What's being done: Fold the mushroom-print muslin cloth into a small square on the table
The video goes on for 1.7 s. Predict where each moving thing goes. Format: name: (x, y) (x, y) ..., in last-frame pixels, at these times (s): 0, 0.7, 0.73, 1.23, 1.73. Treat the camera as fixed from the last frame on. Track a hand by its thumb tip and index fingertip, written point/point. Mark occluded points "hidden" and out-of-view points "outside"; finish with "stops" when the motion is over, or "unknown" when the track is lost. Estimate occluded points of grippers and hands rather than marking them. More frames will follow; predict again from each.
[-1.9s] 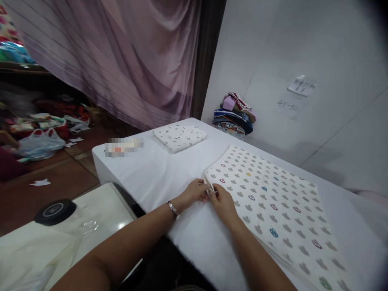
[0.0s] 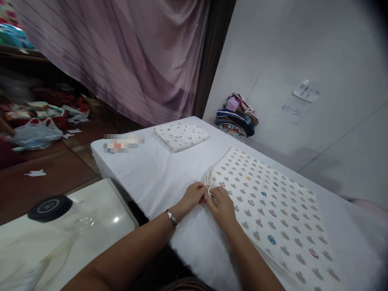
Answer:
left hand: (211, 185)/(207, 192) (207, 186)/(206, 192) (207, 186)/(206, 192) (211, 185)/(206, 191) (202, 189)/(200, 191)
right hand: (209, 195)/(207, 194) (213, 192)/(209, 192) (213, 192)/(209, 193) (209, 195)/(204, 191) (222, 216)/(215, 209)

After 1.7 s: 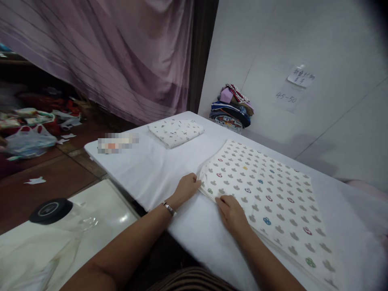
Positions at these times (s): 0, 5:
left hand: (199, 182)/(198, 184) (202, 172)/(198, 170)
right hand: (220, 205)/(213, 199) (287, 210)/(287, 203)

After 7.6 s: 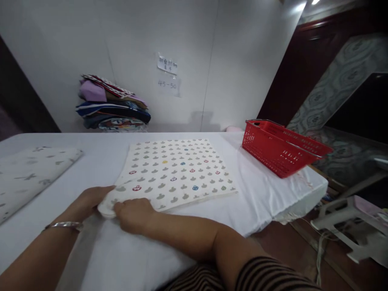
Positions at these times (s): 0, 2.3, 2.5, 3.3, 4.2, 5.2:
mushroom-print muslin cloth: (175, 168) (214, 85) (193, 112) (174, 170) (178, 174) (182, 170)

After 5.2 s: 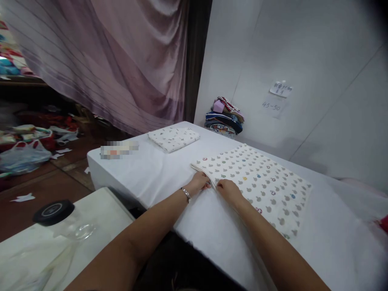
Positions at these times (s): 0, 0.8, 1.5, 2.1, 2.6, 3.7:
mushroom-print muslin cloth: (258, 179) (256, 178) (257, 179) (253, 179) (248, 174) (246, 177)
right hand: (219, 186)/(218, 190) (216, 187)/(217, 189) (216, 186)/(216, 188) (215, 186)/(213, 186) (239, 218)/(237, 217) (299, 227)/(301, 225)

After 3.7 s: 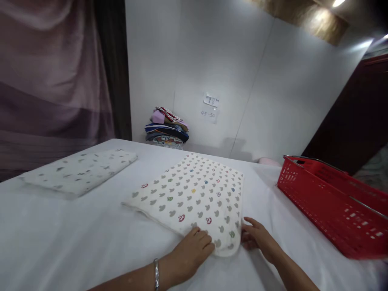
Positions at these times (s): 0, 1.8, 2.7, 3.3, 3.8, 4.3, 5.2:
mushroom-print muslin cloth: (195, 192) (179, 178) (173, 190) (174, 185) (205, 197) (209, 197) (216, 197)

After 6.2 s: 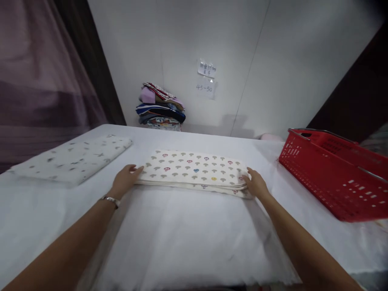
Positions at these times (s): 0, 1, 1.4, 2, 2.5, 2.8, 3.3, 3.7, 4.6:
mushroom-print muslin cloth: (192, 171) (194, 172) (193, 172) (198, 174) (199, 175) (198, 173) (191, 178) stops
left hand: (142, 169)/(136, 167) (173, 182)/(176, 182) (172, 182)/(176, 182) (171, 185)/(175, 184) (144, 182)/(152, 178) (131, 180)/(133, 182) (135, 183)/(135, 183) (137, 183)/(138, 181) (138, 180)/(136, 178)
right hand: (243, 177)/(244, 170) (200, 183)/(196, 182) (202, 184)/(197, 183) (201, 188)/(198, 185) (204, 188)/(200, 185) (200, 190)/(197, 186) (138, 181)/(139, 182) (138, 182)/(137, 182) (147, 189)/(139, 185)

